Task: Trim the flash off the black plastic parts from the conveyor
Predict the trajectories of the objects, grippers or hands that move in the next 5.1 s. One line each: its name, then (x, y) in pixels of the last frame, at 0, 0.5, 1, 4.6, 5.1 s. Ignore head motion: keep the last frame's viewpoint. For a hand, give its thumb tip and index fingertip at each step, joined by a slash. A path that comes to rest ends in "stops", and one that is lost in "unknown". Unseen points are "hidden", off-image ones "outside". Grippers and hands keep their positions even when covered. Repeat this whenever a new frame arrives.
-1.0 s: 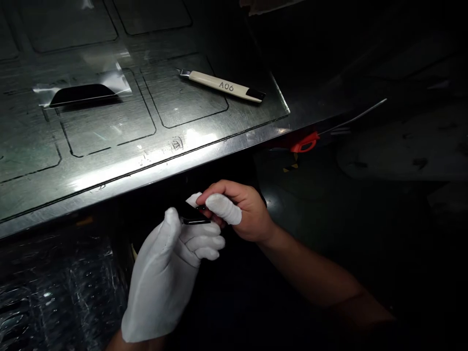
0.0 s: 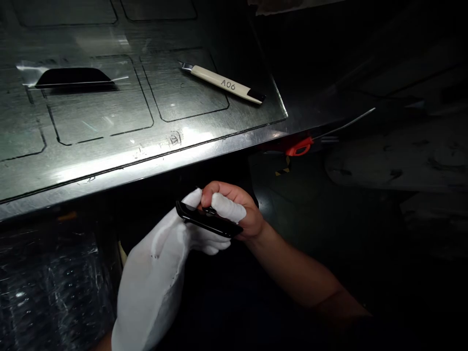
glossy black plastic part: (208, 220) (188, 227) (170, 242) hidden hidden
small black plastic sprue: (209, 211) (200, 210) (178, 229) hidden hidden
left hand: (191, 214)/(194, 199) (174, 222)/(192, 194) unknown
right hand: (213, 199)/(203, 205) (206, 208)/(199, 202) (184, 238)/(180, 225) unknown

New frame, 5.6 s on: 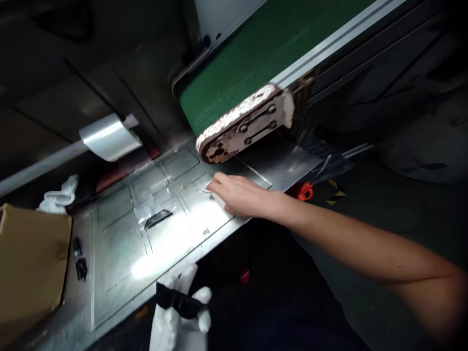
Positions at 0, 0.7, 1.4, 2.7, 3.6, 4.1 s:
glossy black plastic part: (179, 301) (193, 314) (193, 316) (194, 310) (232, 290) (224, 305)
cream craft knife marked A06: (218, 194) (214, 286) (208, 293) (212, 297) (251, 248) (226, 271)
left hand: (175, 300)/(173, 276) (182, 318)/(199, 275) (181, 321)/(194, 278) (184, 310)/(196, 287) (224, 283)/(231, 269) (219, 297)/(227, 280)
right hand: (229, 195)/(210, 191) (235, 340)/(204, 295) (237, 313)/(211, 286) (219, 328)/(224, 292) (263, 260)/(235, 240) (254, 264)/(227, 264)

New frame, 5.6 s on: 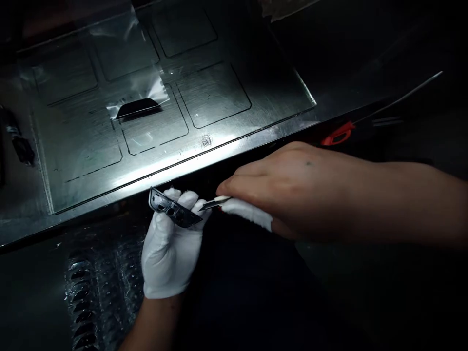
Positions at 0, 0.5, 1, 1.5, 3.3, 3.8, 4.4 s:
glossy black plastic part: (174, 209) (179, 202) (182, 197) (173, 203) (221, 192) (214, 194) hidden
cream craft knife marked A06: hidden (217, 202) (220, 201) (210, 202) (272, 90) stops
red air blow gun: (338, 135) (338, 135) (338, 135) (338, 135) (367, 191) (273, 206) (288, 205)
left hand: (160, 210)/(171, 193) (172, 203)/(177, 189) (177, 197)/(183, 184) (176, 201)/(171, 188) (220, 187)/(221, 186) (216, 185)/(218, 184) (216, 184)/(217, 183)

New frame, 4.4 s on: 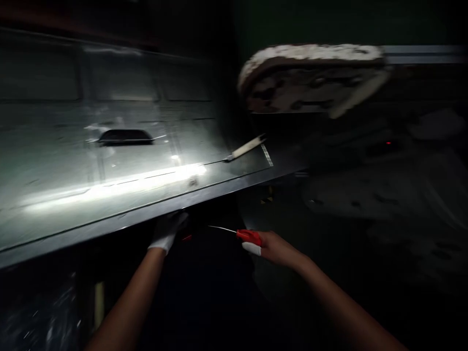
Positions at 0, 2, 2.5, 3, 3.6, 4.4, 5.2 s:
glossy black plastic part: hidden (106, 106) (111, 108) (128, 108) (135, 137) (121, 138) (134, 146)
glossy black plastic part: (125, 137) (125, 137) (125, 137) hidden hidden (139, 169) (139, 169)
cream craft knife marked A06: (245, 148) (245, 148) (245, 148) (245, 148) (242, 144) (149, 147) (234, 143)
red air blow gun: (249, 238) (280, 186) stops
right hand: (246, 245)/(240, 238) (160, 115)/(147, 114) (156, 116)/(151, 117) (266, 157)/(256, 148) (258, 155)/(244, 145) (187, 152)/(155, 145) (264, 149)/(234, 138)

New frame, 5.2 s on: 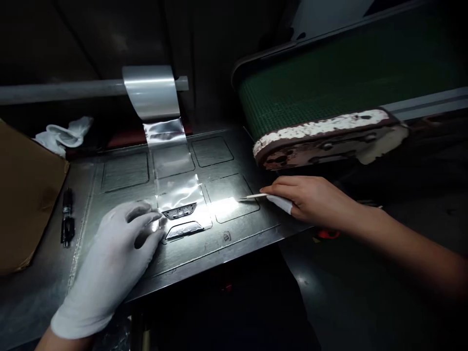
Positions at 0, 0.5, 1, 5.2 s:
glossy black plastic part: (180, 211) (180, 211) (180, 211) (189, 208)
glossy black plastic part: (184, 230) (186, 236) (180, 328) hidden
cream craft knife marked A06: (259, 197) (260, 188) (270, 188) (270, 188)
left hand: (166, 230)/(166, 220) (172, 239)/(185, 234) (177, 309)/(176, 313) (177, 215)/(188, 206)
right hand: (291, 199)/(259, 190) (281, 202)/(262, 181) (227, 302)/(208, 280) (218, 262)/(218, 258)

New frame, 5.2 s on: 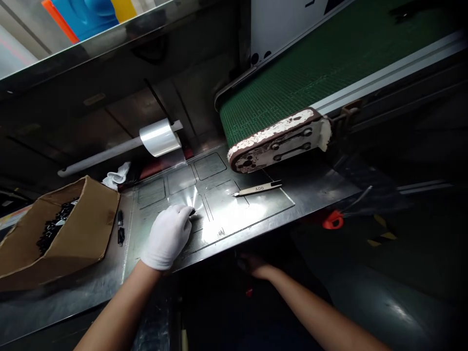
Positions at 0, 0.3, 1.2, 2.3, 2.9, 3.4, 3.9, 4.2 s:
glossy black plastic part: (192, 213) (196, 233) hidden (191, 238) stops
glossy black plastic part: hidden hidden (411, 2) (198, 264) (213, 286) (212, 287) (210, 287) (214, 270)
left hand: (184, 219)/(192, 212) (190, 235)/(200, 232) unknown
right hand: (237, 266)/(237, 262) (236, 268)/(238, 267) (388, 29)/(402, 15) (219, 278)/(211, 272) (235, 296)/(228, 290) (229, 277)/(228, 283) (221, 280)/(225, 287) (224, 276)/(222, 273)

